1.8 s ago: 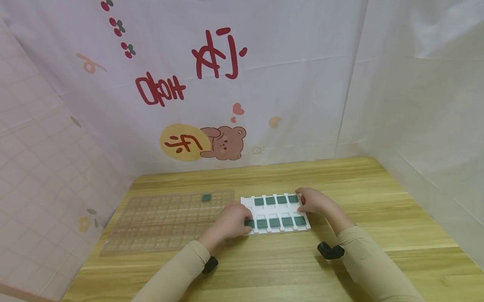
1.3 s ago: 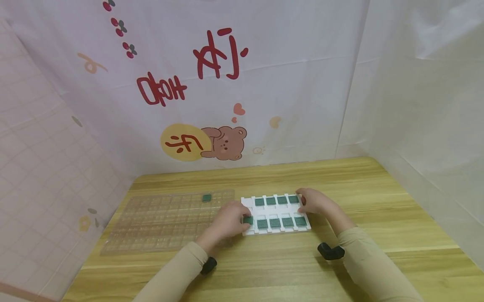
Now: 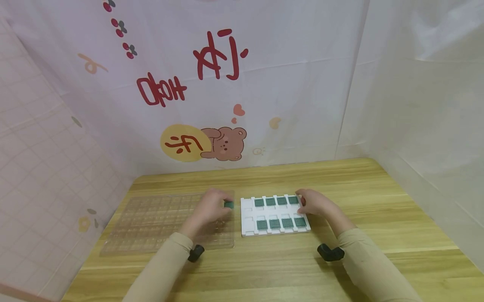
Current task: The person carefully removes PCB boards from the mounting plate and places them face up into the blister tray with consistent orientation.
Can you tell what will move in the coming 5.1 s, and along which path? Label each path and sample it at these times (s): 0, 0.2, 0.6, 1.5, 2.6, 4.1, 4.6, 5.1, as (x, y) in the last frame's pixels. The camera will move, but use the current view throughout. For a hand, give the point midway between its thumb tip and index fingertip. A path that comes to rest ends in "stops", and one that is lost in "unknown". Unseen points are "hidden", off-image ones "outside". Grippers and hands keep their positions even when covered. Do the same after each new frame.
small green PCB board: (228, 205) (225, 202) (222, 197) (218, 190) (217, 195) stops
left hand: (231, 208) (228, 205) (224, 200) (221, 192) (218, 197) (219, 198) (219, 198) (218, 193)

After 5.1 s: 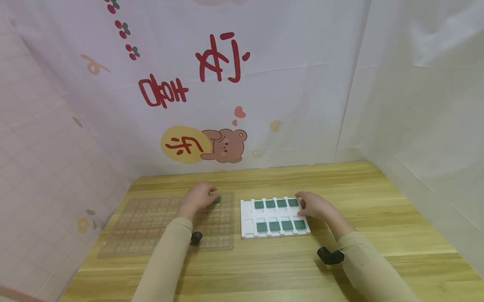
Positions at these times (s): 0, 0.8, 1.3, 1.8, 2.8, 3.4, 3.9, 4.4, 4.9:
left hand: (218, 194) (233, 187) (245, 194) (259, 197) (264, 200) (262, 204) stops

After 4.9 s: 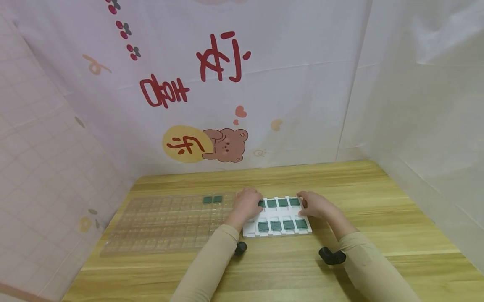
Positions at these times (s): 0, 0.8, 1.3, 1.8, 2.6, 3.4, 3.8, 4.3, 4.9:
small green PCB board: (261, 204) (261, 203) (261, 203) (262, 201) (254, 200) (236, 193) (232, 191) (230, 193) (230, 195)
left hand: (263, 206) (262, 207) (262, 207) (265, 204) (257, 202) (239, 194) (234, 194) (231, 196) (230, 200)

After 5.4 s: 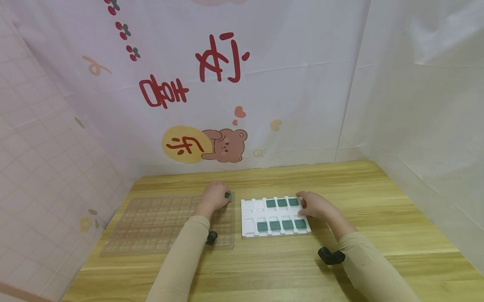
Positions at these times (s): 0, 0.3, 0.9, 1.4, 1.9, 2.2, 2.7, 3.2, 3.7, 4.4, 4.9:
left hand: (228, 200) (227, 201) (227, 201) (227, 201) (230, 199) (235, 198) (249, 203) (258, 212) (264, 222) (264, 230) (264, 231)

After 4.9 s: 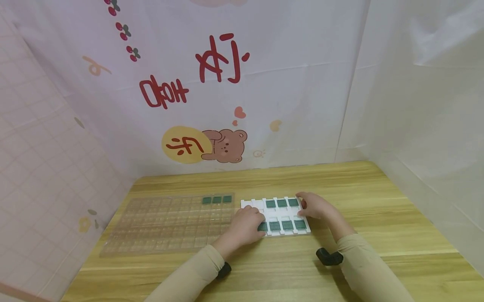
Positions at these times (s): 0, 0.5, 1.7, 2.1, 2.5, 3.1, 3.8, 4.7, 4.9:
small green PCB board: (262, 226) (262, 226) (262, 226) (262, 226) (262, 226) (259, 221) (241, 215) (219, 213) (215, 211)
left hand: (264, 232) (263, 232) (264, 231) (264, 230) (263, 230) (261, 223) (244, 218) (224, 215) (219, 213)

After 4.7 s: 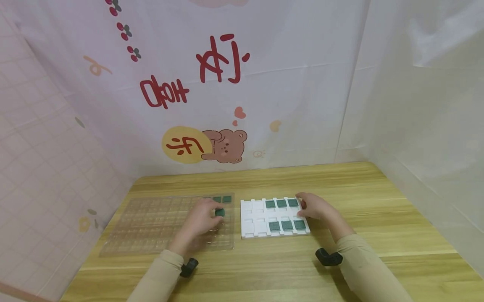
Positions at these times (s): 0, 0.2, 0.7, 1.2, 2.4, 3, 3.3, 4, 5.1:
small green PCB board: (219, 213) (215, 211) (207, 205) (205, 202) (204, 206) stops
left hand: (223, 215) (219, 213) (208, 207) (206, 205) (206, 210) (206, 210) (206, 210) (206, 203) (233, 199)

